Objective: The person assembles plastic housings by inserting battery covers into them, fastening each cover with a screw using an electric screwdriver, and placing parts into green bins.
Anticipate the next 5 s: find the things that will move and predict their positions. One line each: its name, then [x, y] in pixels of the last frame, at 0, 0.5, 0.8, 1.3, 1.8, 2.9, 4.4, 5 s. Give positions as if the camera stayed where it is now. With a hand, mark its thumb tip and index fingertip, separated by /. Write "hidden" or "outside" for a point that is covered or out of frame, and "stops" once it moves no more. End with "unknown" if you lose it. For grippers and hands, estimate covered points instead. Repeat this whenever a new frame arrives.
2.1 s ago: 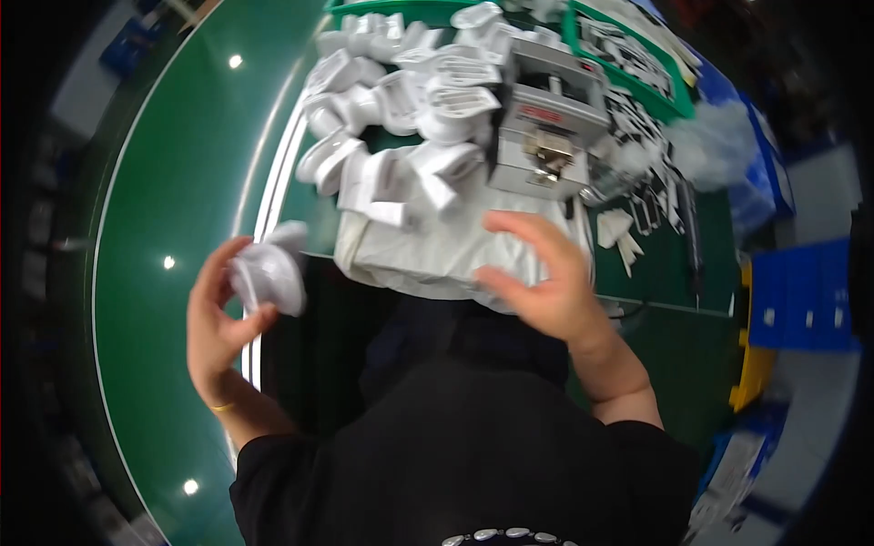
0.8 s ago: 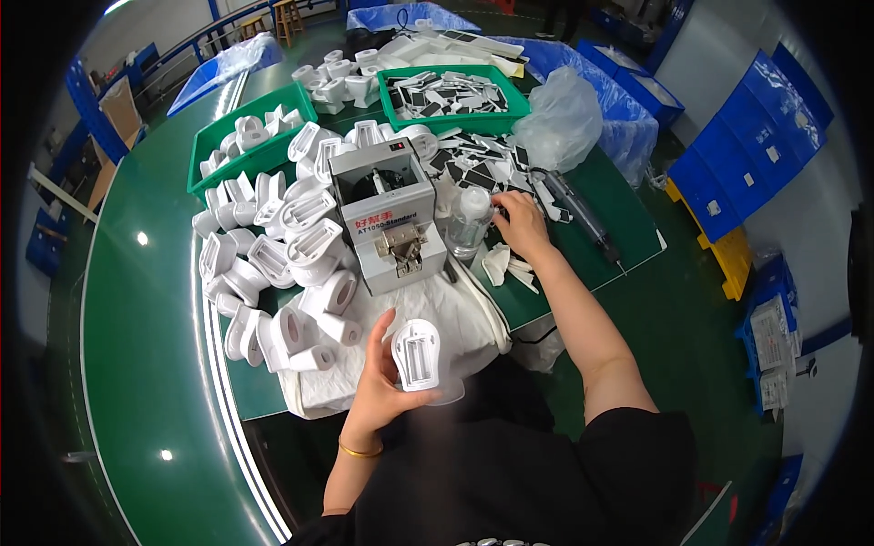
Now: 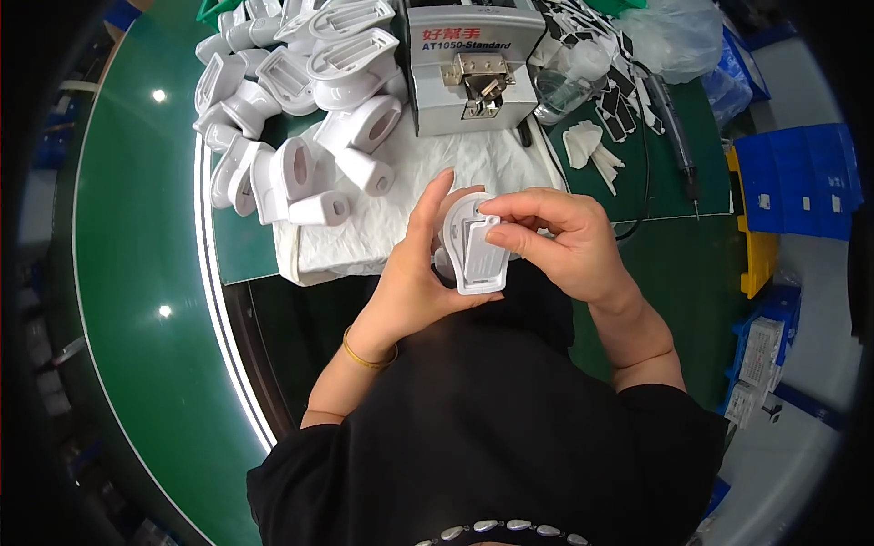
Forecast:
white plastic housing: [471, 243] [478, 240] [481, 216] [487, 225] [465, 225] [472, 237] stops
white battery cover: [485, 250] [480, 247] [485, 247] [486, 233] [467, 231] [475, 243] stops
dark electric screwdriver: [672, 126] [672, 126] [672, 126] [672, 126] [660, 116] outside [649, 156] [636, 135]
left hand: [497, 295]/[451, 169] [499, 293]/[450, 166] [483, 248]/[425, 143] [504, 282]/[469, 164] [483, 268]/[471, 196] [487, 276]/[487, 223] stops
right hand: [495, 235]/[485, 210] [492, 233]/[481, 182] [494, 231]/[497, 153] [498, 216]/[502, 141] [649, 127]/[670, 111] outside [500, 166]/[536, 80] [472, 172]/[500, 80]

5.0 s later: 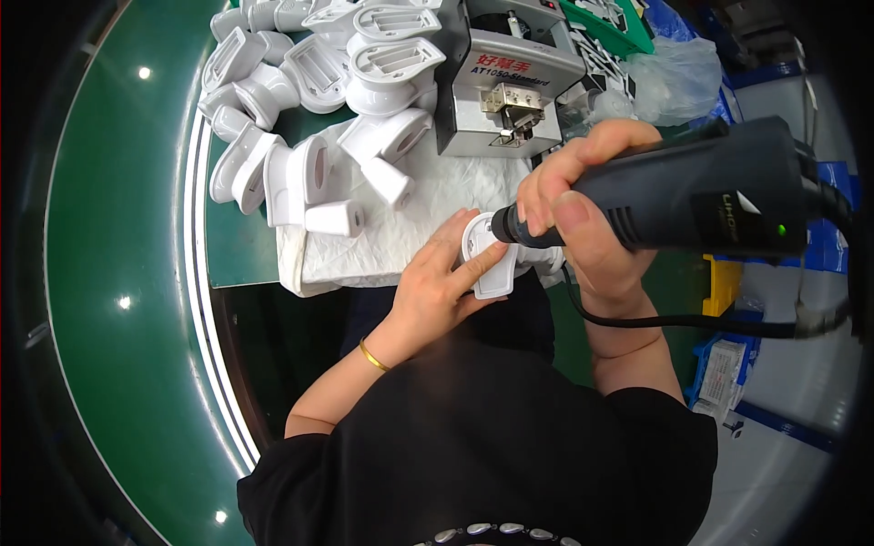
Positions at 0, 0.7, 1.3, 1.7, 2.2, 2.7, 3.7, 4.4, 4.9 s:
white plastic housing: [488, 253] [463, 243] [386, 102] outside hidden hidden hidden hidden hidden
white plastic housing: [393, 71] [393, 71] [393, 71] [393, 71] [393, 71] [393, 71] [404, 117] [490, 224] [497, 252]
white battery cover: [492, 262] [463, 248] hidden hidden hidden hidden hidden hidden hidden
dark electric screwdriver: [662, 191] [667, 167] [656, 147] [657, 164] stops
left hand: [492, 294]/[507, 243] [442, 290]/[486, 280] [345, 131]/[333, 64] outside outside [251, 52]/[230, 20] [392, 152]/[378, 63] [507, 274]/[468, 160] [504, 306]/[483, 193]
right hand: [546, 210]/[580, 132] [653, 174]/[677, 174] [649, 154]/[673, 146] [661, 149]/[665, 136] [665, 156]/[664, 144] [528, 220]/[519, 206] [507, 237]/[508, 201] [526, 255]/[530, 217] [598, 140]/[616, 137]

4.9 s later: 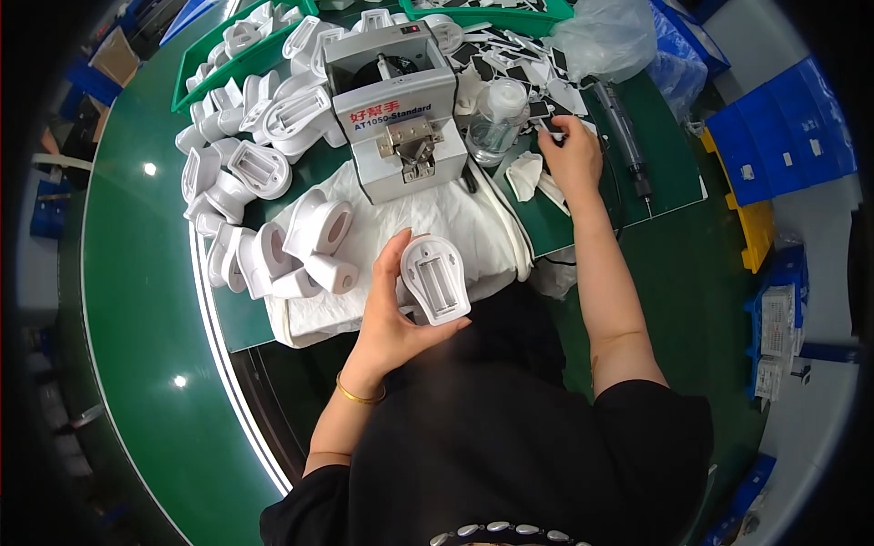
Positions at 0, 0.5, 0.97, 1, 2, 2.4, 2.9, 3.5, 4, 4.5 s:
white plastic housing: [434, 278] [434, 285] [429, 294] [429, 294] [434, 303] [446, 288] [432, 280] stops
white battery cover: [549, 131] [474, 256] [442, 299] [442, 299] [446, 324] [451, 297] [439, 288] [443, 287] stops
dark electric screwdriver: [623, 136] [623, 136] [623, 136] [623, 136] [623, 136] [623, 136] [620, 113] [526, 60] [469, 46] [486, 214]
left hand: [464, 326]/[405, 230] [468, 336]/[414, 238] [462, 339]/[412, 247] [461, 339]/[413, 247] [438, 319]/[404, 254] [473, 336]/[418, 253] [453, 316]/[430, 258] [450, 316]/[455, 272] stops
right hand: [540, 130]/[559, 120] [489, 234]/[477, 219] [444, 285]/[436, 266] [444, 284]/[436, 267] [447, 309]/[436, 246] [461, 266]/[451, 217] [618, 129]/[640, 117] [487, 57]/outside [387, 72]/[389, 24] [419, 251]/[420, 152]

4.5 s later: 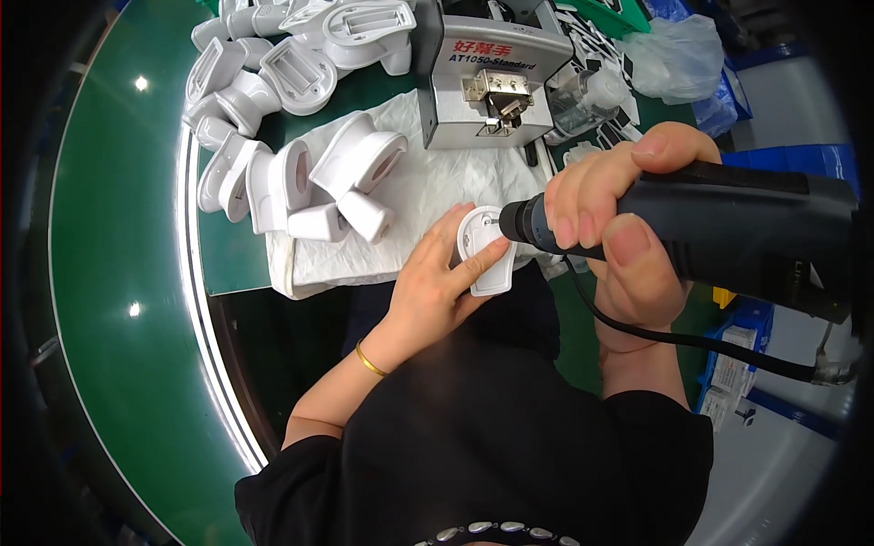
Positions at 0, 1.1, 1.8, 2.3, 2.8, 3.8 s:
white plastic housing: [486, 248] [490, 250] [464, 242] [444, 240] [405, 197] outside
white battery cover: [489, 259] [493, 260] [463, 250] hidden hidden hidden
dark electric screwdriver: [690, 225] [643, 195] [708, 165] [650, 140] [640, 123] [644, 147]
left hand: [482, 290]/[509, 243] [485, 291]/[510, 243] [462, 286]/[492, 258] [423, 277]/[454, 266] [360, 229]/[356, 174] outside
right hand: [589, 232]/[624, 128] [556, 197]/[581, 115] [709, 132]/[699, 126] [636, 151]/[663, 143] [628, 133]/[652, 122] [670, 149]/[670, 137]

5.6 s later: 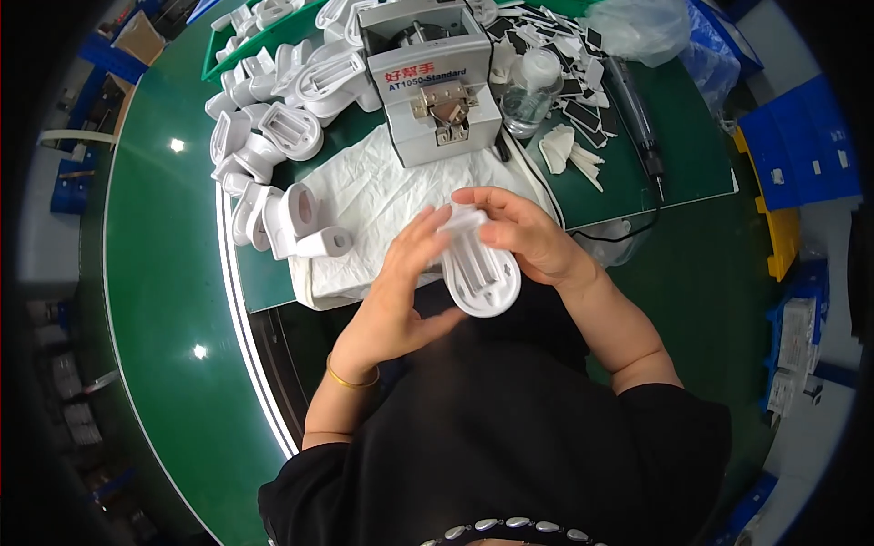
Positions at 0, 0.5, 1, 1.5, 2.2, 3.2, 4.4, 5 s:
white plastic housing: [479, 266] [460, 251] [473, 257] [476, 248] [467, 254] [454, 248] [473, 246] [482, 240]
white battery cover: hidden hidden hidden hidden [583, 118] [461, 254] [481, 259] [494, 242]
dark electric screwdriver: [634, 116] [634, 116] [634, 116] [634, 116] [634, 116] [634, 116] [634, 116] [636, 86]
left hand: [451, 296]/[462, 254] [472, 277]/[446, 220] [455, 293]/[450, 212] [460, 274]/[453, 206] [483, 292]/[437, 206] [478, 285]/[431, 204] [493, 292]/[459, 205] [502, 269]/[488, 213]
right hand: [482, 227]/[453, 201] [505, 232]/[469, 197] [505, 264]/[483, 207] [486, 267]/[488, 202] [582, 125]/[589, 112] [468, 245]/[455, 220] [491, 233]/[482, 192] [633, 103]/[648, 91]

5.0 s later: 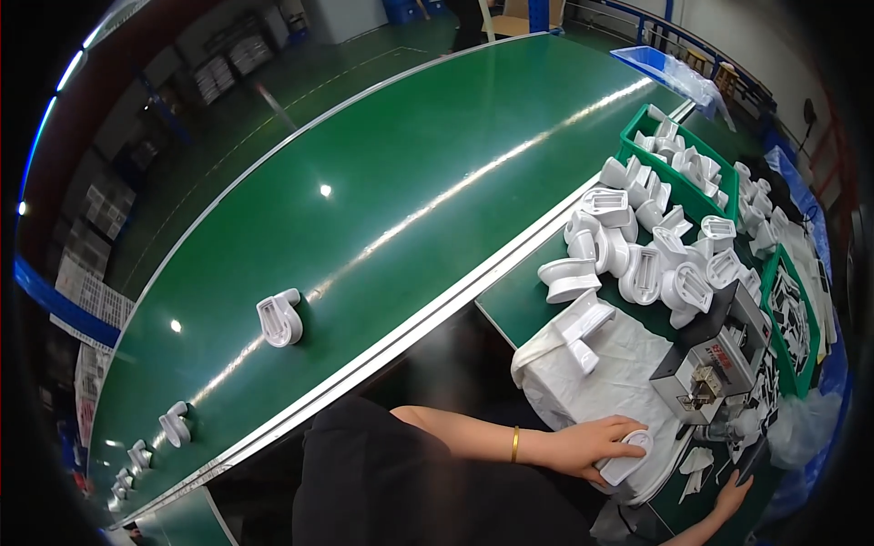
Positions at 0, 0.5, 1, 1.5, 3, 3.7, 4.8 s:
dark electric screwdriver: [751, 461] [791, 482] [786, 388] [775, 374] [771, 399] [735, 449] [747, 454]
right hand: [737, 469]/[751, 471] [780, 466]/[803, 462] [770, 373]/[790, 346] [772, 347]/[783, 330] [753, 391]/[774, 354] [697, 443]/[733, 414] [723, 439]/[748, 409]

